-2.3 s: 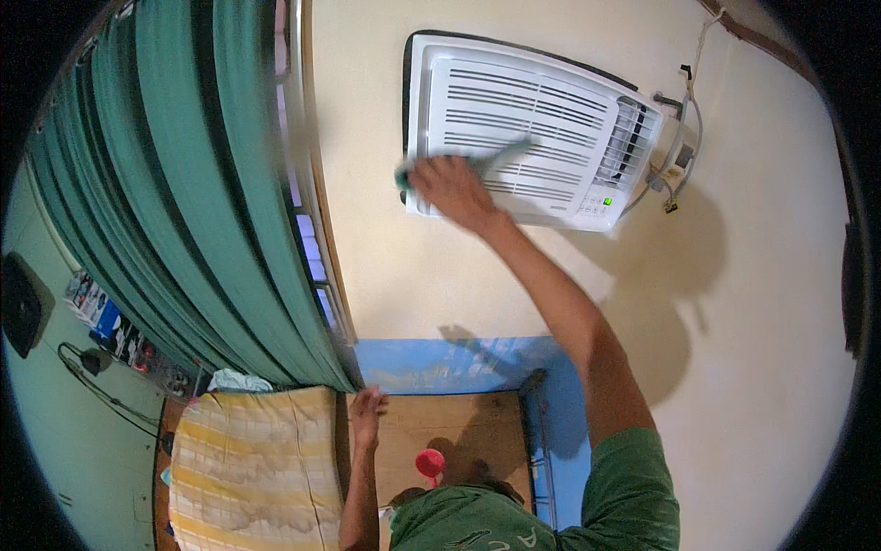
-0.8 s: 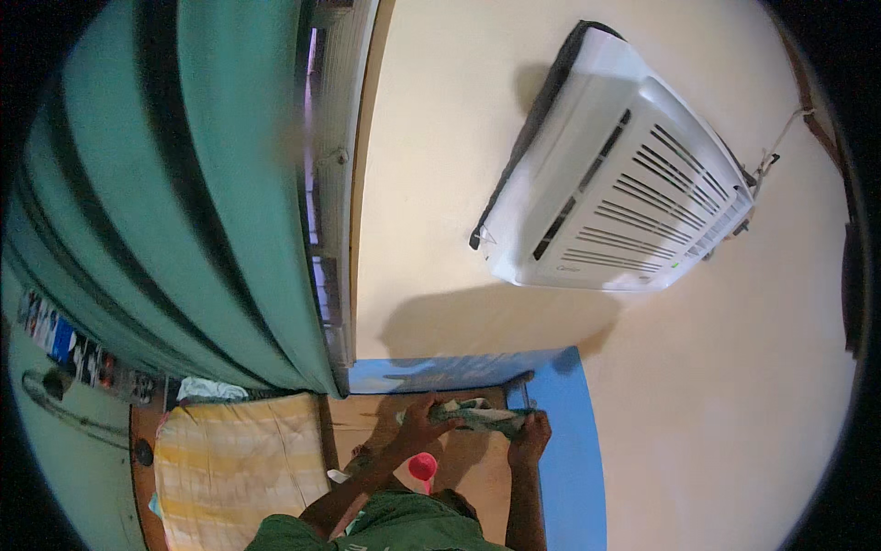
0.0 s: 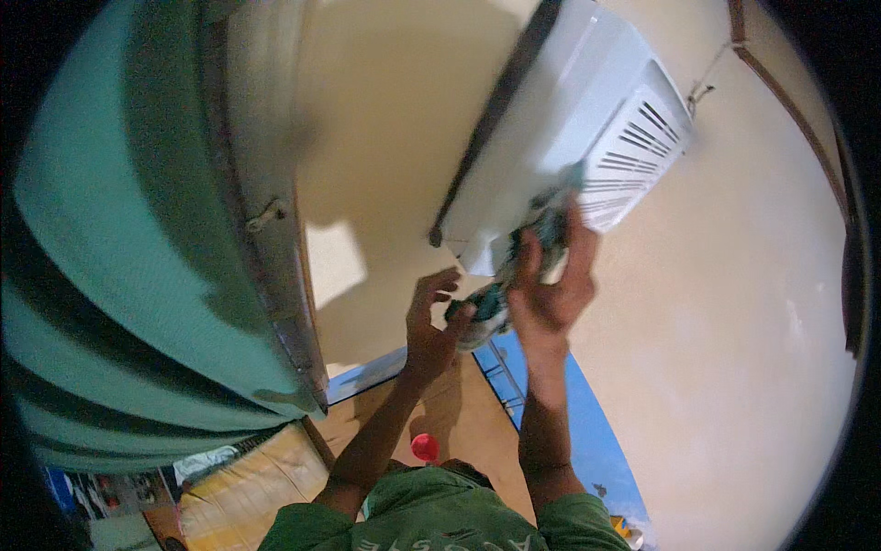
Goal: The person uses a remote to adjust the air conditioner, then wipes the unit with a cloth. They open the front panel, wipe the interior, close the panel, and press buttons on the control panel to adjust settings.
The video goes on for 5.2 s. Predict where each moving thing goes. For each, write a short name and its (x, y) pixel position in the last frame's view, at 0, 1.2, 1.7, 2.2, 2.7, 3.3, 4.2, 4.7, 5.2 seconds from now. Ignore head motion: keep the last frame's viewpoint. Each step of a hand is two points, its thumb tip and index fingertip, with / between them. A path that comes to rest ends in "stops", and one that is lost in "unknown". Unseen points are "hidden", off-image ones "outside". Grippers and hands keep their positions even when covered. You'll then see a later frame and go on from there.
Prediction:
green and white striped cloth: (516, 269) (476, 326) (473, 326) (486, 331) (492, 336) (486, 336) (478, 336) (499, 335) (500, 334)
white air conditioner front panel: (626, 152) (582, 151) (584, 151) (606, 157) (618, 163) stops
left hand: (471, 308)/(456, 272) (483, 241)/(456, 198) (451, 252)/(448, 241) (478, 242)/(478, 234) (477, 271)/(475, 256) (471, 274)/(470, 267) (456, 265)/(440, 242) (480, 272)/(489, 265) (471, 276)/(483, 267)
right hand: (534, 238)/(571, 198) (498, 249)/(478, 245) (518, 258)/(494, 256) (550, 268)/(522, 263) (552, 276)/(527, 269) (544, 280)/(527, 271) (543, 270)/(518, 264) (556, 273)/(529, 267) (557, 272)/(529, 268)

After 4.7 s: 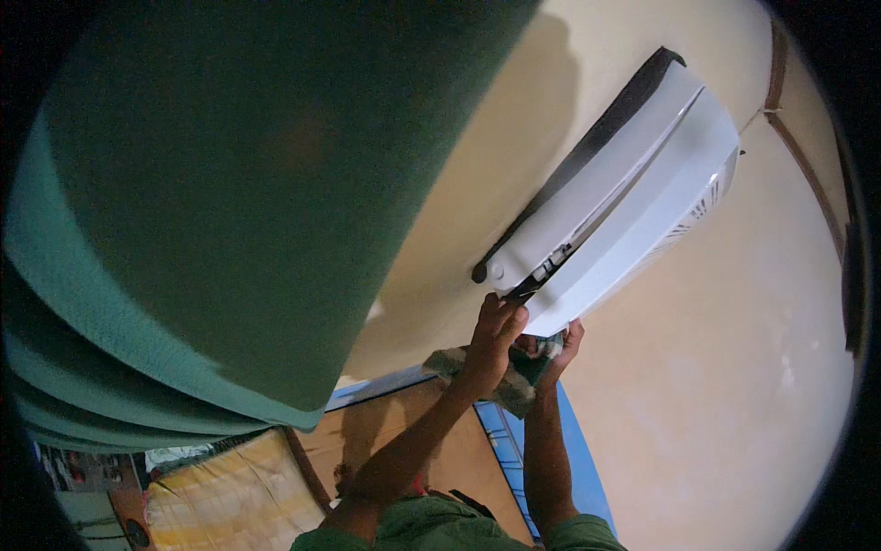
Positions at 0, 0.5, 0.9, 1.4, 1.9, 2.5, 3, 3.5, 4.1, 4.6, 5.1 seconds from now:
green and white striped cloth: (515, 375) (517, 375) (517, 376) (505, 376) (503, 377) (501, 376) (502, 375) (503, 375) (556, 201) (523, 239) (498, 313)
left hand: (516, 314)/(522, 307) (508, 318)/(518, 310) (507, 306)/(510, 293) (517, 284)/(518, 279) (512, 301)/(522, 286) (516, 298)/(529, 281) (516, 293)/(530, 283) (498, 330)/(492, 306) (569, 233)/(562, 167) (533, 274)/(561, 234) (484, 304)/(494, 276)
right hand: (579, 320)/(554, 311) (581, 320)/(554, 312) (573, 324)/(547, 316) (572, 322)/(547, 321) (573, 321)/(552, 315) (570, 318)/(547, 317) (571, 316)/(547, 308) (568, 315)/(540, 310) (570, 315)/(553, 285) (567, 314)/(550, 286) (564, 311)/(543, 285)

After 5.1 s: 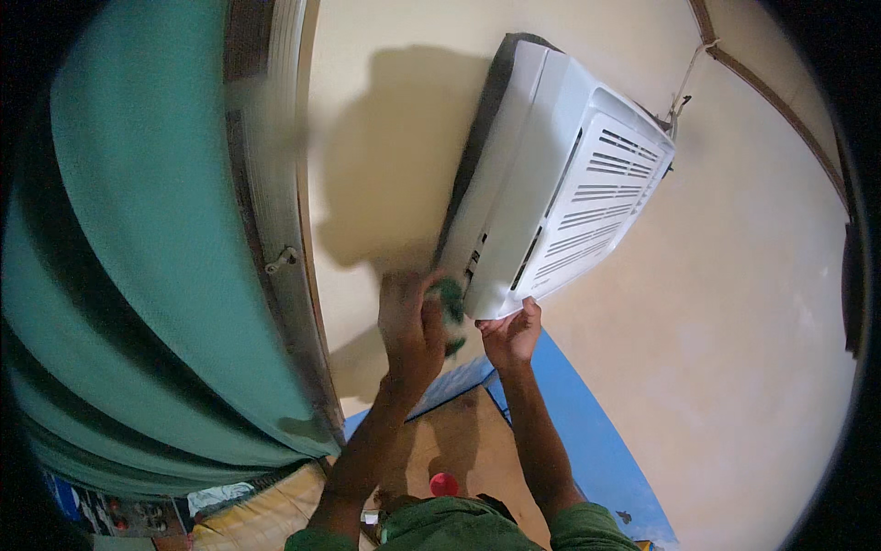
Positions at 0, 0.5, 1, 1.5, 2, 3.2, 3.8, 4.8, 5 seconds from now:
green and white striped cloth: (447, 306) (436, 332) (439, 338) (519, 174) (451, 231) (509, 312) (619, 286) (525, 472) (552, 466)
white air conditioner front panel: (585, 196) (584, 196) (586, 195) (593, 195) (587, 199) (565, 180) stops
left hand: (433, 301)/(436, 275) (422, 317)/(414, 298) (425, 323)/(416, 308) (518, 171)/(502, 138) (497, 294)/(459, 224) (464, 306)/(436, 289) (384, 449)/(375, 440) (566, 356)/(571, 339) (597, 262)/(607, 248)
right hand: (531, 297)/(508, 278) (534, 297)/(511, 280) (532, 295)/(511, 279) (529, 297)/(506, 281) (509, 300)/(499, 287) (540, 357)/(529, 314) (618, 272)/(629, 266) (531, 461)/(523, 457) (556, 458)/(550, 453)

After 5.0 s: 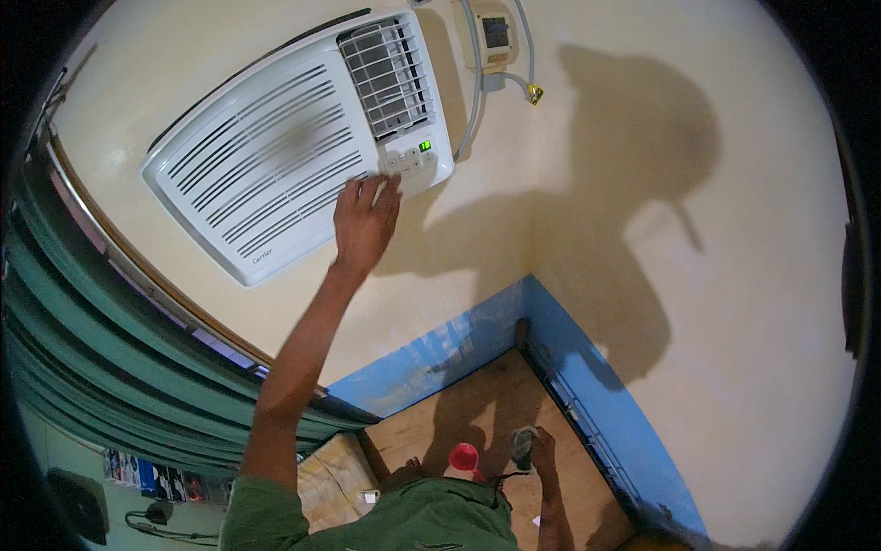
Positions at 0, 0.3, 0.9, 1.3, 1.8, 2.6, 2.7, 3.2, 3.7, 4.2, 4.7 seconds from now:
green and white striped cloth: (523, 446) (544, 468) (530, 511) (528, 514) (525, 518) (524, 522) (527, 520) (523, 521) (527, 518) (530, 440) (462, 340)
left hand: (395, 201)/(396, 182) (381, 142)/(384, 127) (403, 160)/(401, 142) (420, 162)/(394, 134) (420, 162)/(396, 132) (478, 242)/(474, 235) (482, 250)/(477, 238) (459, 180)/(438, 142) (470, 169)/(451, 137) (487, 374)/(491, 362) (429, 352)/(427, 342)
right hand: (530, 438)/(524, 430) (553, 458)/(549, 452) (544, 496)/(538, 498) (533, 499)/(531, 502) (531, 499)/(532, 501) (528, 514)/(533, 514) (530, 513)/(534, 514) (529, 513)/(531, 514) (533, 510)/(532, 510) (537, 444)/(538, 432) (495, 337)/(502, 327)

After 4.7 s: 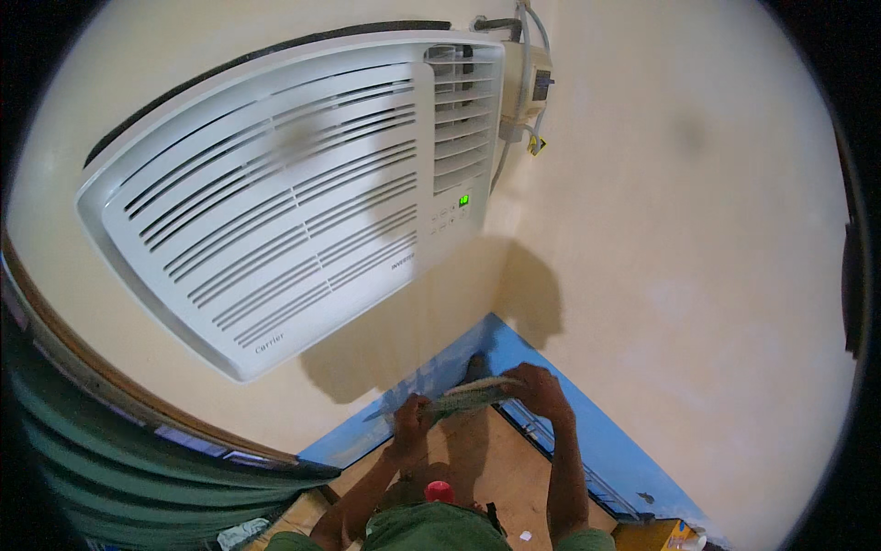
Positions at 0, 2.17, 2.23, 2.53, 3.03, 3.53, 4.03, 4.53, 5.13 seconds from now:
green and white striped cloth: (468, 395) (483, 267) (482, 268) (479, 266) (481, 266) (481, 275) (473, 314) (446, 410) (452, 445)
left hand: (433, 412)/(426, 402) (501, 316)/(492, 308) (500, 319)/(491, 310) (506, 316)/(497, 309) (501, 311)/(490, 306) (498, 312)/(488, 310) (474, 344)/(467, 340) (413, 393)/(402, 390) (425, 458)/(400, 449)
right hand: (506, 388)/(508, 377) (492, 216)/(484, 195) (489, 219)/(480, 197) (485, 217)/(475, 196) (490, 205)/(483, 192) (481, 222)/(487, 217) (486, 270)/(496, 268) (487, 423)/(491, 422) (500, 425)/(499, 425)

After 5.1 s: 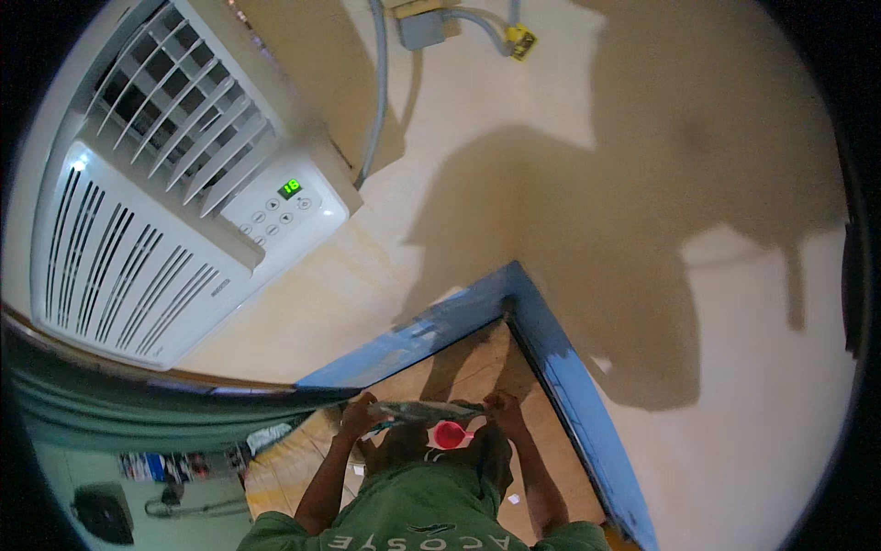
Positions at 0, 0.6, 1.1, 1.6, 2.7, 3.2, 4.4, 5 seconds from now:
green and white striped cloth: (424, 412) (411, 454) (436, 504) (457, 543) (467, 531) (453, 529) stops
air conditioner vent louvers: (179, 113) (179, 113) (179, 113) (179, 113) (179, 113) (179, 113) (203, 109) (208, 109)
left hand: (392, 418)/(373, 401) (390, 477)/(379, 479) (466, 538)/(472, 539) (451, 531)/(453, 523) (459, 525)/(461, 517) (446, 523)/(444, 513) (450, 528)/(448, 516) (446, 536)/(444, 515)
right hand: (484, 404)/(485, 402) (441, 422)/(443, 419) (405, 437)/(411, 438) (383, 275)/(378, 276) (353, 204)/(377, 154) (304, 216)/(347, 134) (316, 140)/(304, 128) (308, 144)/(293, 132)

